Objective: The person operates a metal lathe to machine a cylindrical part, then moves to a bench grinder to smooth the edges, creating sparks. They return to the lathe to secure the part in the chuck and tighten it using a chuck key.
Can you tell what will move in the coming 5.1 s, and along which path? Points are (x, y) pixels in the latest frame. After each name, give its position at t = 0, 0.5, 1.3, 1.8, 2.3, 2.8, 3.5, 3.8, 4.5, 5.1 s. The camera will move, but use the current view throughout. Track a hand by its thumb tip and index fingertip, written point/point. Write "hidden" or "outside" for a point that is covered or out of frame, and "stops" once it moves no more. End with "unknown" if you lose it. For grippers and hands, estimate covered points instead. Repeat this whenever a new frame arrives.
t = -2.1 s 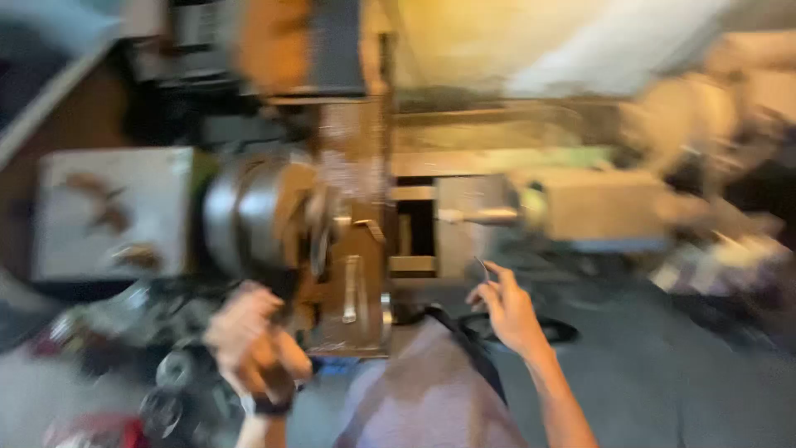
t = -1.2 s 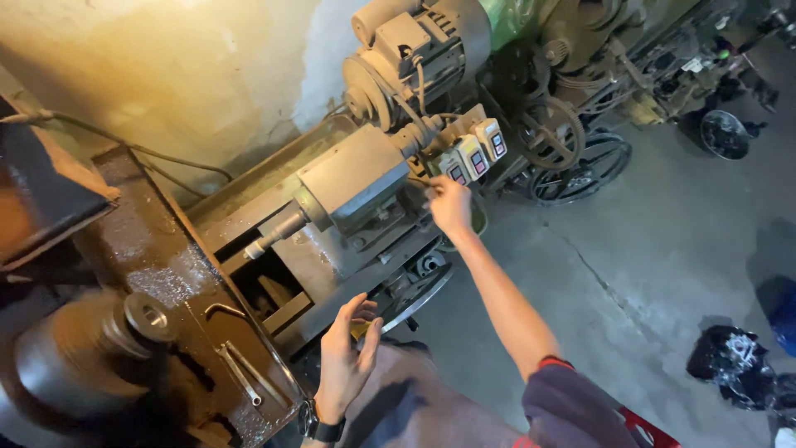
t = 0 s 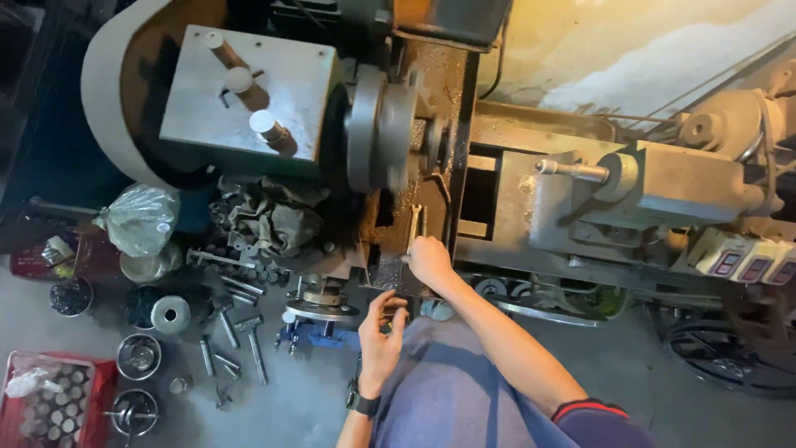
small silver wrench: (413, 231) (426, 230) (480, 272) (476, 263) (465, 227) (467, 242) (454, 194) (453, 183) (463, 184) (447, 178)
round lathe chuck: (386, 131) (386, 131) (386, 131) (395, 159) (401, 149) (410, 140) (388, 132) (395, 128) (394, 138) (387, 128)
left hand: (401, 311)/(393, 291) (412, 288)/(407, 271) (450, 280)/(462, 261) (401, 105)/(394, 98) (421, 86)/(398, 114) (438, 72)/(425, 81) (384, 116)/(364, 94) (386, 113)/(367, 91) (455, 151)/(442, 110) (459, 131)/(449, 120)
right hand: (404, 261)/(414, 256) (432, 257)/(431, 267) (476, 280)/(474, 272) (479, 281)/(468, 280) (428, 241)/(422, 237) (462, 250)/(461, 235) (443, 214)/(439, 198) (443, 211)/(456, 180) (457, 220)/(457, 187) (434, 202)/(452, 172)

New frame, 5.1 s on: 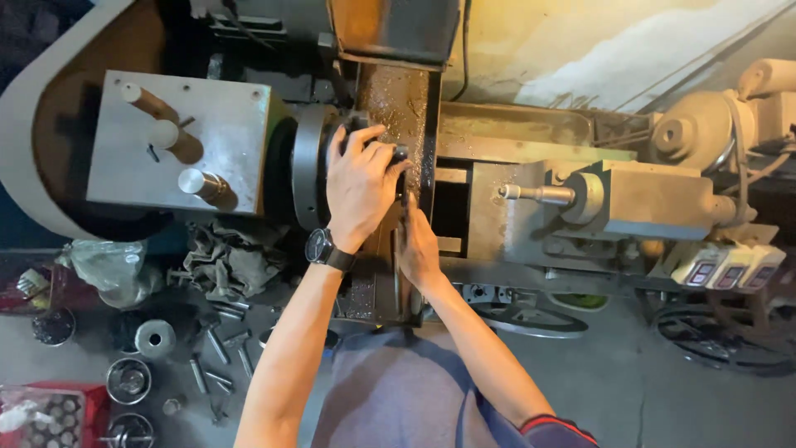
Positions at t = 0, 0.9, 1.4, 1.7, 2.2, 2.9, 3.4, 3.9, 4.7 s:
steel connecting rod: (400, 172) (400, 168) (408, 175) (408, 171) (395, 287) (250, 372) (288, 391) (427, 306) (478, 303)
small silver wrench: (408, 203) (412, 184) (417, 261) (415, 273) stops
grey-green rag: (231, 259) (231, 259) (231, 259) (231, 259) (231, 259) (249, 246) (367, 235) (478, 225) (519, 260)
left hand: (407, 161)/(395, 150) (406, 163)/(394, 153) (414, 168)/(401, 160) (412, 167)/(402, 159) (391, 307)/(386, 285) (268, 359)/(264, 345) (289, 380)/(276, 370) (464, 337)/(465, 305) (479, 316)/(480, 309)
right hand: (401, 225)/(414, 194) (410, 210)/(414, 180) (418, 266)/(428, 255) (432, 264)/(434, 255) (425, 250)/(400, 245) (253, 229)/(258, 217) unknown

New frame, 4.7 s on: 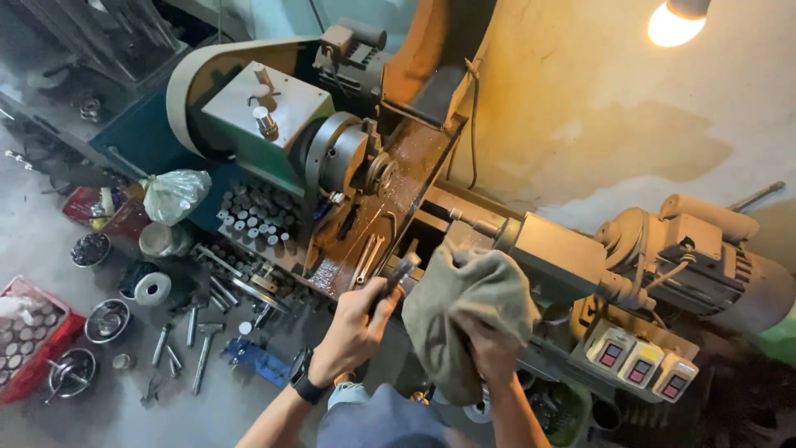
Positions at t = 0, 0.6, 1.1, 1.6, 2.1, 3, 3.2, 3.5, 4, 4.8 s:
steel connecting rod: (393, 281) (415, 313) (388, 317) (370, 282) (387, 305) (329, 316) (315, 313) (208, 269) (226, 261) (325, 280)
grey-green rag: (463, 311) (446, 319) (426, 309) (432, 332) (436, 313) (365, 360) (361, 336) (286, 226) (274, 215) (274, 215)
steel pin with roller bearing: (264, 121) (264, 121) (264, 121) (264, 121) (264, 121) (264, 121) (264, 121) (264, 121) (268, 130) (363, 276)
left hand: (391, 295)/(396, 294) (403, 315)/(407, 298) (382, 327)/(371, 323) (372, 297)/(371, 291) (386, 318)/(390, 299) (331, 354)/(339, 336) (314, 320)/(310, 311) (220, 266)/(222, 257) (235, 258)/(236, 251) (313, 272)/(330, 252)
right hand: (450, 317)/(457, 304) (434, 313)/(434, 288) (409, 317)/(408, 310) (428, 321)/(429, 307) (401, 317)/(400, 300) (401, 356)/(415, 307) (357, 334)/(365, 297) (296, 232)/(311, 189) (279, 156)/(277, 120) (352, 289)/(361, 267)

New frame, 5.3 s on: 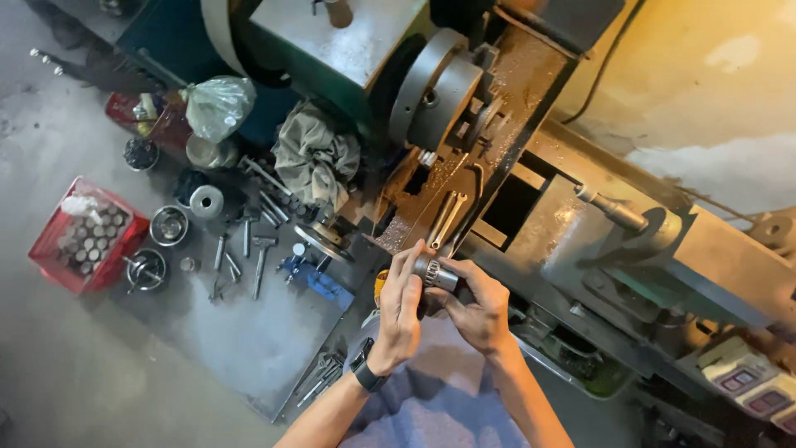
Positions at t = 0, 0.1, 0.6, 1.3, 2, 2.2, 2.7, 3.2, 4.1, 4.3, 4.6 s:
steel connecting rod: (420, 276) (417, 277) (404, 268) (381, 259) (382, 260) (389, 261) (396, 263) (459, 257) (452, 306) (461, 273) (470, 283)
steel pin with roller bearing: (439, 275) (435, 276) (423, 272) (395, 260) (389, 257) (392, 261) (402, 262) (463, 250) (472, 281) (481, 274) (486, 285)
left hand: (412, 277)/(423, 242) (408, 278)/(417, 244) (397, 276)/(406, 244) (374, 265)/(383, 237) (384, 272)/(378, 244) (389, 275)/(383, 247) (400, 275)/(392, 248) (451, 272)/(449, 238) (462, 302)/(460, 322) (458, 284)/(466, 266) (459, 296)/(475, 269)
right hand: (429, 290)/(445, 261) (425, 292)/(439, 261) (415, 290)/(423, 258) (390, 273)/(397, 245) (402, 227)/(381, 240) (406, 230)/(389, 247) (428, 231)/(406, 247) (518, 240)/(483, 244) (529, 259)/(490, 277) (516, 245)/(493, 261) (524, 267)/(495, 276)

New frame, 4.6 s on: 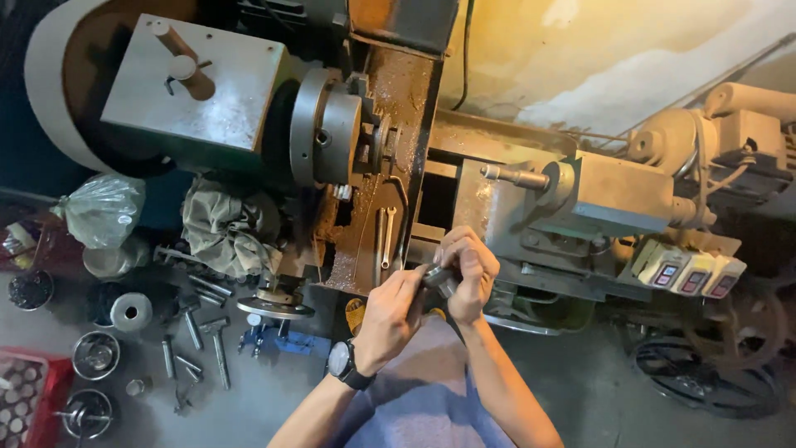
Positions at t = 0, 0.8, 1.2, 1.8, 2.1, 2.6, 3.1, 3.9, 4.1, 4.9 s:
steel connecting rod: (429, 281) (424, 273) (423, 275) (419, 254) (366, 249) (367, 256) (371, 259) (379, 274) stops
steel pin with roller bearing: (440, 280) (438, 275) (451, 277) (449, 235) (372, 232) (370, 248) (377, 258) (384, 261) (382, 271) (382, 270)
left hand: (424, 297)/(428, 268) (406, 292)/(416, 274) (411, 300)/(402, 294) (405, 291)/(403, 280) (381, 269)/(378, 259) (371, 266)/(361, 247) (342, 266)/(323, 223) (361, 302)/(349, 251) (335, 275)/(314, 218) (364, 289)/(339, 233)
right hand: (467, 250)/(447, 267) (435, 275)/(430, 254) (438, 294)/(432, 260) (451, 257)/(432, 233) (415, 217)/(394, 194) (378, 221)/(376, 247) (388, 234)/(392, 257) (397, 238)/(401, 260) (392, 245)/(404, 265) (395, 246)/(403, 268)

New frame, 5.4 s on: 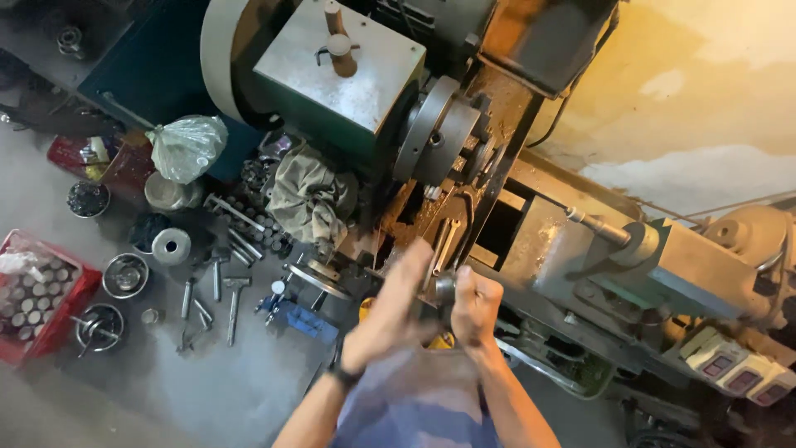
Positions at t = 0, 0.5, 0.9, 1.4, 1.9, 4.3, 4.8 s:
steel connecting rod: (442, 296) (439, 267) (437, 282) (456, 298) (450, 276) hidden hidden
left hand: (444, 307)/(425, 238) (448, 237)/(417, 188) (455, 265)/(425, 207) (466, 332)/(458, 256) (464, 263)/(439, 200) unknown
right hand: (463, 267)/(449, 285) (462, 265)/(463, 291) (454, 275)/(451, 298) (476, 275)/(470, 298) (477, 280)/(467, 301) outside outside

